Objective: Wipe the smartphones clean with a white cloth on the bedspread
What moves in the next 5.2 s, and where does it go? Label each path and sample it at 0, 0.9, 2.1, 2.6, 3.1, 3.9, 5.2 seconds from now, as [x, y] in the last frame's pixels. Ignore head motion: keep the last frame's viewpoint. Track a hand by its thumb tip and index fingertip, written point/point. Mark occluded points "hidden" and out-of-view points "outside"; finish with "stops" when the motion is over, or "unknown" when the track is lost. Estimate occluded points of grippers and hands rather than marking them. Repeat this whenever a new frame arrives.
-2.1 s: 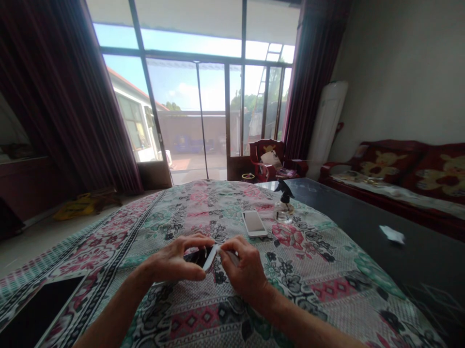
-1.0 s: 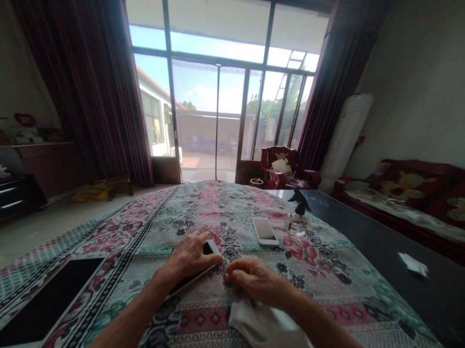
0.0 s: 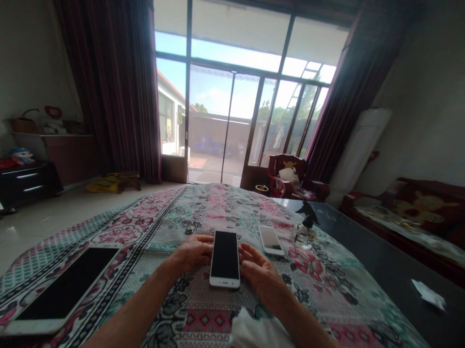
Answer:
white smartphone: [225, 257] [240, 243] [273, 236] [272, 238] [275, 244] stops
left hand: [222, 249]/[224, 244] [234, 241]/[235, 230] [272, 234]/[270, 234] unknown
right hand: [243, 263]/[240, 245] [249, 274]/[246, 237] [282, 257]/[278, 233] [282, 260]/[277, 233] [286, 263]/[281, 236] [292, 252]/[288, 237] [109, 264]/[118, 243]

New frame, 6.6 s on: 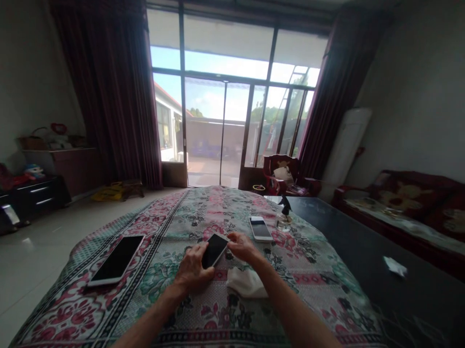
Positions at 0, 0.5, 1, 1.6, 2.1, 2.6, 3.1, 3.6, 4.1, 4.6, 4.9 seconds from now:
white smartphone: [213, 252] [220, 254] [222, 256] [220, 259] [223, 262] stops
white cloth: [246, 283] [239, 278] [240, 248] [226, 234] [221, 235] [220, 235] [218, 236] [214, 253] [216, 238] [218, 237] [213, 250]
left hand: [209, 267]/[208, 244] [221, 264]/[214, 244] [218, 254]/[216, 244] [214, 238]/[221, 233] [215, 241]/[222, 238] [215, 243]/[224, 239] [215, 243]/[224, 239] [213, 246]/[222, 238] stops
right hand: [230, 246]/[224, 241] [238, 301]/[231, 275] [245, 257]/[238, 258] [226, 242]/[223, 235] [229, 240]/[223, 237] [227, 242]/[219, 241] [225, 242]/[217, 242] [223, 261]/[212, 261] [223, 245]/[215, 244] [224, 243]/[217, 242] [221, 257]/[212, 257]

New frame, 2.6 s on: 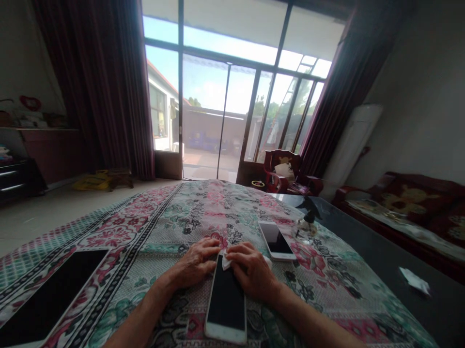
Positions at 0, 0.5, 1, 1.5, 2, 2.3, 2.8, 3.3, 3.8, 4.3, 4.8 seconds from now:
white cloth: [227, 261] [223, 262] [217, 302] [219, 265] [222, 262] [215, 294] [225, 258] [222, 262] [221, 280] [216, 295] [229, 257]
right hand: [234, 263]/[223, 263] [231, 264]/[219, 264] [230, 301]/[213, 302] [228, 268]/[216, 267] [230, 265]/[219, 263] [226, 292]/[213, 293] [232, 261]/[222, 258] [230, 264]/[219, 262] [230, 281]/[218, 282] [227, 294]/[215, 297] [236, 257]/[227, 257]

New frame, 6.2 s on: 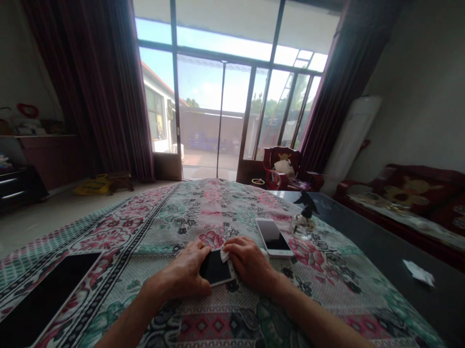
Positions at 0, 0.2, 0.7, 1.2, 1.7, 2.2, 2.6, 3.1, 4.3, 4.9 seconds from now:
white cloth: [225, 255] [223, 256] [230, 275] [230, 269] [226, 258] [229, 275] [223, 257] [232, 278] [261, 252] [263, 254]
right hand: [230, 254]/[222, 254] [231, 257]/[221, 255] [239, 270]/[226, 277] [238, 263]/[227, 267] [231, 256]/[222, 258] [239, 270]/[225, 277] [230, 254]/[221, 256] [241, 276]/[229, 280] [226, 252]/[221, 253] [226, 256]/[220, 255]

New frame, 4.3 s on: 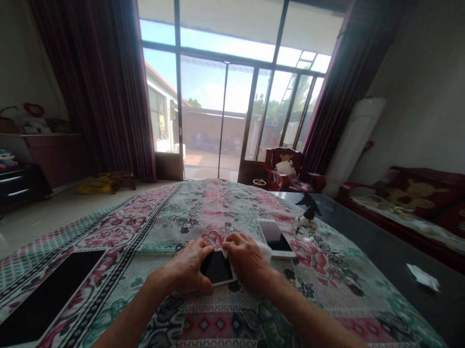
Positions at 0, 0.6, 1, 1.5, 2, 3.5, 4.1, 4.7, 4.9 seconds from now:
white smartphone: [211, 270] [211, 269] [211, 270] [211, 268] [209, 268] [204, 271] [206, 273] [204, 275] [203, 276]
white cloth: [264, 252] [265, 254] [267, 256] [277, 271] [281, 284] [279, 285] [273, 285] [220, 252] [218, 249]
left hand: [209, 292]/[218, 254] [209, 292]/[217, 255] [209, 293]/[217, 256] [208, 292]/[217, 257] [207, 292]/[211, 252] [192, 291]/[195, 251] [200, 297]/[199, 253] [192, 313]/[191, 269] [190, 313]/[189, 277]
right hand: [228, 252]/[223, 252] [228, 255]/[222, 254] [231, 255]/[225, 254] [241, 274]/[230, 275] [243, 283]/[231, 278] [242, 277]/[230, 271] [229, 274]/[220, 271] [223, 254]/[217, 255] [223, 248]/[218, 251]

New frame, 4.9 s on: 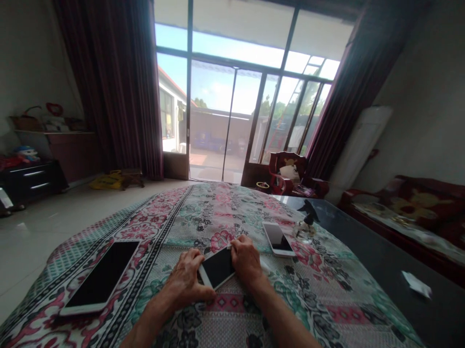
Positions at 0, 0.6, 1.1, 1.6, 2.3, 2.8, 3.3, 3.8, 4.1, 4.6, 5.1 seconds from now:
white smartphone: [219, 267] [220, 267] [224, 265] [221, 266] [224, 263] [225, 264] [226, 265] [228, 267] stops
white cloth: [230, 246] [234, 246] [244, 273] [252, 269] [242, 271] [242, 272] [243, 271] [250, 274] [250, 274] [249, 273] [250, 279]
left hand: [210, 295]/[208, 267] [201, 283]/[204, 267] [200, 282]/[201, 269] [197, 276]/[200, 268] [197, 271]/[199, 268] [193, 270]/[198, 269] [210, 306]/[205, 263] [213, 295]/[211, 256] [204, 291]/[209, 260] stops
right hand: [234, 245]/[229, 248] [238, 245]/[234, 247] [209, 262]/[205, 266] [219, 252]/[216, 255] [205, 263]/[202, 267] [202, 266]/[199, 272] [206, 270]/[198, 271] [213, 266]/[205, 266] [212, 261]/[208, 263] [208, 265]/[205, 273] [213, 268]/[208, 276]

